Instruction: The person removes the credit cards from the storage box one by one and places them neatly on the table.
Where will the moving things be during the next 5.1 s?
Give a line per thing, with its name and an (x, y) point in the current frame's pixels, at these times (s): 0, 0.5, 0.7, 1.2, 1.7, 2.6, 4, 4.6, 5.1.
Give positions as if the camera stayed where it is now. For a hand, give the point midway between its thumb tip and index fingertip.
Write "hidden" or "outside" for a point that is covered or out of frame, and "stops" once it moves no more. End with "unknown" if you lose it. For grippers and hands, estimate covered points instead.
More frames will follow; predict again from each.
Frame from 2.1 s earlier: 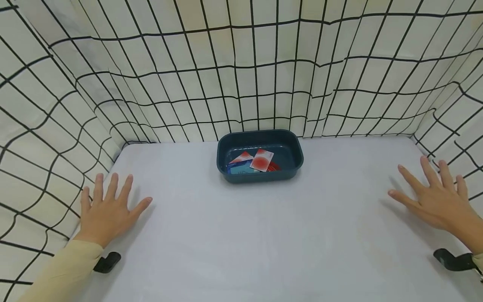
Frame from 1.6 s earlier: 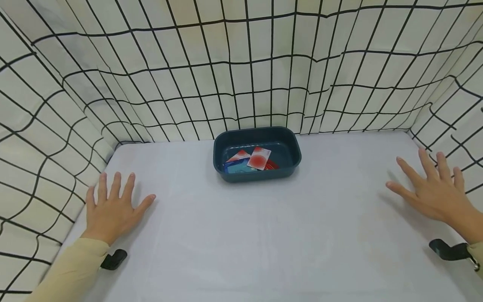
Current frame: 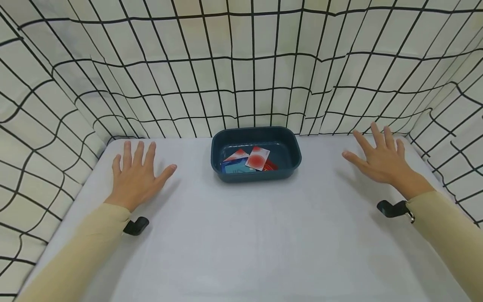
dark teal storage box: (256, 154) (256, 154) (256, 154) (256, 154) (256, 154) (256, 154) (257, 163) (257, 172) (256, 181)
white card with red circle: (257, 159) (257, 159) (257, 159) (257, 159) (257, 159) (257, 159) (259, 167) (259, 176) (258, 186)
light blue VIP card: (238, 168) (238, 168) (238, 168) (238, 168) (238, 168) (238, 168) (239, 178) (238, 188) (237, 198)
left hand: (155, 155) (173, 144) (179, 142) unknown
right hand: (338, 142) (319, 134) (312, 134) unknown

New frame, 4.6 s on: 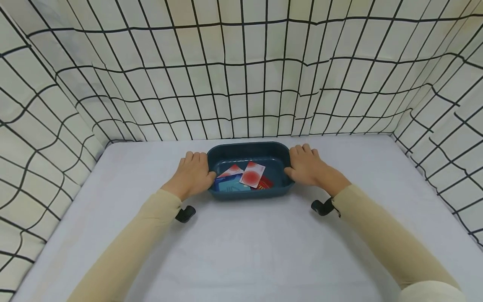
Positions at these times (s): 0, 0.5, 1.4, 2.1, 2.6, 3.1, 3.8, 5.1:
dark teal storage box: (251, 170) (249, 179) (249, 199) (247, 210) stops
white card with red circle: (252, 174) (252, 183) (251, 203) (249, 213) (249, 214) (249, 214) (250, 215) (252, 220)
light blue VIP card: (232, 185) (232, 195) (230, 219) (227, 230) stops
left hand: (199, 169) (197, 176) (193, 195) (189, 206) stops
right hand: (280, 163) (281, 172) (286, 196) (286, 205) (270, 190) (248, 197) (240, 210) (239, 215)

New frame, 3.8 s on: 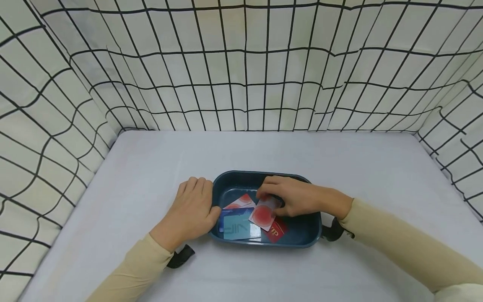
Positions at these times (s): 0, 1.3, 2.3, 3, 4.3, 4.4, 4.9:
white card with red circle: (266, 212) (267, 218) (272, 224) (275, 222) (269, 204) (270, 202) (279, 195)
right hand: (255, 207) (254, 212) (258, 212) (260, 209) (259, 188) (261, 187) (272, 179)

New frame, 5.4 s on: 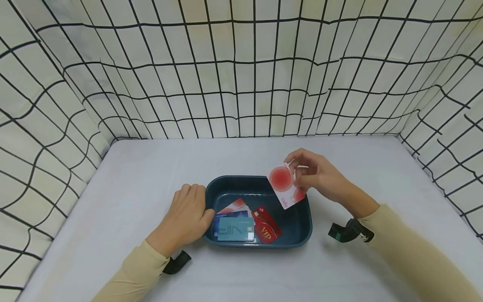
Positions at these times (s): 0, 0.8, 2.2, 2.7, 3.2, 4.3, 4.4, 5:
white card with red circle: (286, 186) (314, 173) (328, 168) (329, 170) (327, 174) (323, 179) stops
right hand: (281, 172) (310, 160) (325, 158) (325, 160) (322, 164) (316, 169) stops

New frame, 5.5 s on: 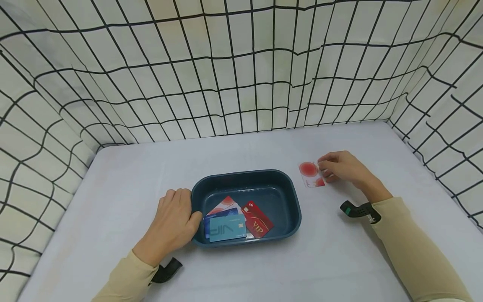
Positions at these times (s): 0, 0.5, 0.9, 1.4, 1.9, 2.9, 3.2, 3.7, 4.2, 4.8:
right hand: (308, 163) (308, 162) (302, 161) (287, 163) (270, 175) (230, 205) (222, 211) (216, 216) (213, 221) (215, 228)

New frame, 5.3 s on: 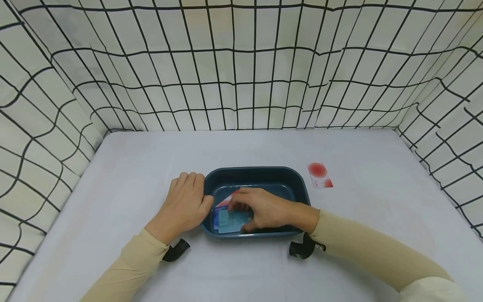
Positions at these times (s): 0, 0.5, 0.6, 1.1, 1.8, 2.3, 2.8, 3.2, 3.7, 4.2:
light blue VIP card: (236, 221) (238, 220) (238, 221) (240, 221) (244, 222) (245, 222) (247, 222) (252, 221) (253, 216) (254, 206)
right hand: (226, 221) (226, 218) (226, 219) (228, 217) (229, 213) (230, 212) (233, 212) (238, 210) (243, 202) (247, 193)

